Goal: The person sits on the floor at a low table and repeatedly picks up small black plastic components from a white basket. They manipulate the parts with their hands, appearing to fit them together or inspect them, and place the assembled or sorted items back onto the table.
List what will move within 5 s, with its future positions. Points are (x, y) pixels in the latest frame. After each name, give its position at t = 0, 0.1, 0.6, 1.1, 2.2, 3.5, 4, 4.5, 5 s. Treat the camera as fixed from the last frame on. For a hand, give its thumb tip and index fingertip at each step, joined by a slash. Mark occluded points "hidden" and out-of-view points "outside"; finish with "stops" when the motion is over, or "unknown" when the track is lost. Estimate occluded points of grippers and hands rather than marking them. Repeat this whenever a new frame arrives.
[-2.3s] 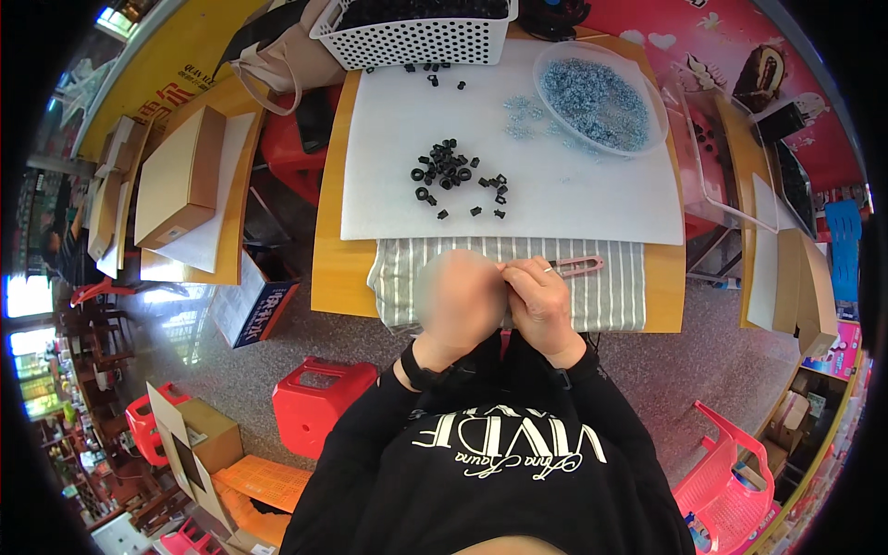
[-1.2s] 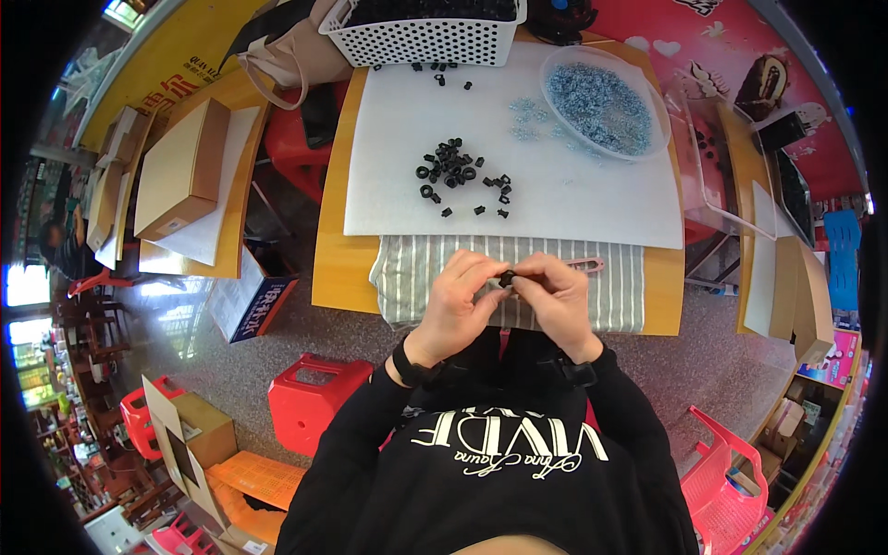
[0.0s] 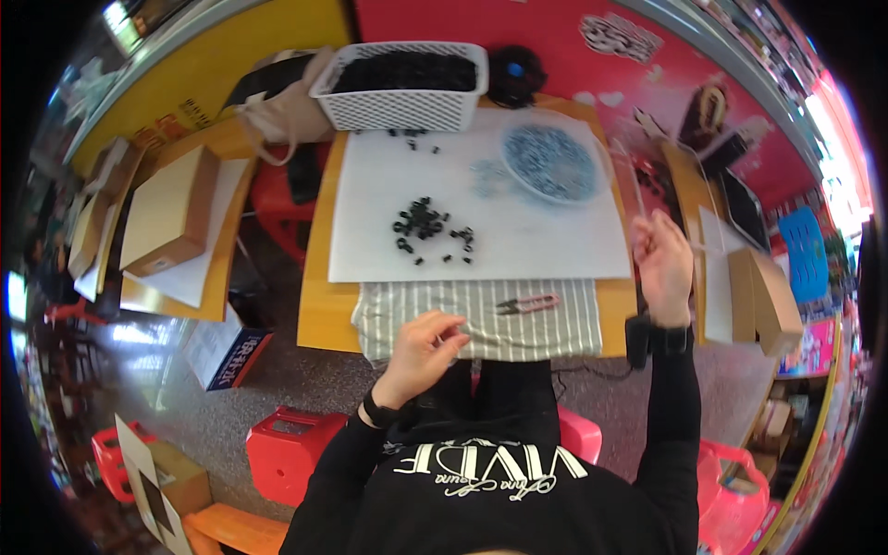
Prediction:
black plastic ring: hidden hidden hidden hidden (464, 308) (461, 319) (459, 320) (471, 333) (464, 340)
left hand: (463, 337)/(464, 320) (466, 337)/(467, 320) (462, 338)/(462, 325) (459, 338)/(458, 325) (456, 329)/(452, 314) (460, 329)/(461, 317) (463, 328)/(459, 317) (481, 346)/(470, 330) (467, 348)/(475, 329)
right hand: (651, 220)/(647, 214) (603, 243)/(598, 237) (437, 240)/(437, 231) (427, 238)/(425, 235) (467, 263)/(466, 256) (531, 234)/(533, 234) (488, 326)/(486, 322) (486, 338)/(484, 335) (474, 341)/(480, 334)

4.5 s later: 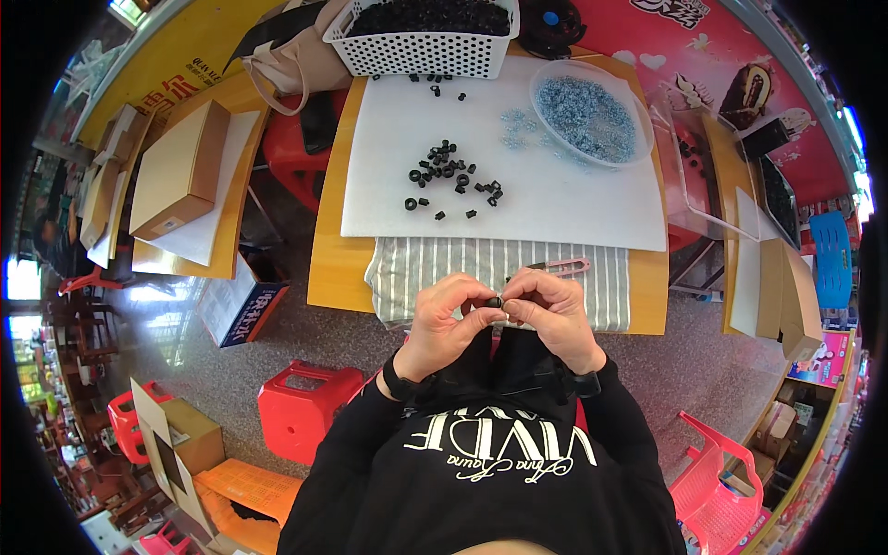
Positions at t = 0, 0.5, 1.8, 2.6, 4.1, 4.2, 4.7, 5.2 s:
left hand: (502, 315)/(492, 297) (488, 315)/(497, 296) (490, 302)/(497, 285) (493, 301)/(500, 287) (488, 306)/(502, 285) (489, 309)/(501, 291) stops
right hand: (509, 307)/(507, 304) (496, 308)/(502, 302) (523, 294)/(520, 282) (512, 302)/(511, 296) (502, 323)/(491, 300) (502, 324)/(492, 302) (488, 322)/(491, 301) (480, 319)/(485, 301)

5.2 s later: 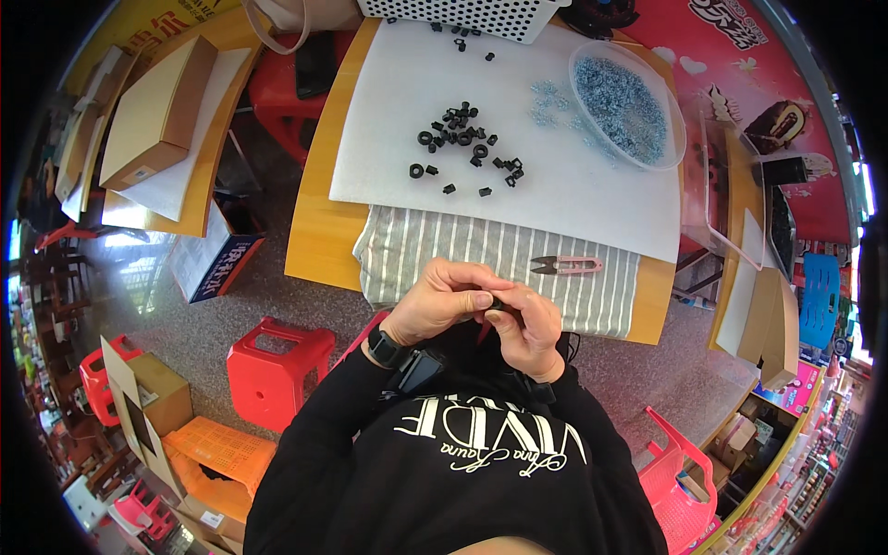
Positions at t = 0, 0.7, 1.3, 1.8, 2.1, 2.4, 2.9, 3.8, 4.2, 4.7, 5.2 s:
black plastic ring: (476, 161) (476, 161) (481, 160) (498, 270) (497, 267) (483, 261) (487, 264) (490, 268) (489, 270) (489, 277) (477, 269)
left hand: (486, 302)/(503, 286) (484, 278)/(506, 260) (493, 281)/(519, 267) (491, 266)/(505, 240) (487, 264)/(498, 248) (472, 261)/(484, 246) (478, 264)/(488, 250) (479, 266)/(490, 253) (480, 274)/(491, 257) (475, 283)/(488, 267) (466, 273)/(477, 257)
right hand: (484, 311)/(492, 292) (743, 217)/(746, 204) (491, 167)/(482, 149) (503, 275)/(497, 262) (515, 230)/(511, 216) (498, 202)/(498, 196) (622, 181)/(622, 169) (615, 181)/(622, 176) (515, 269)/(515, 262) (494, 282)/(498, 271) (592, 188)/(597, 180)

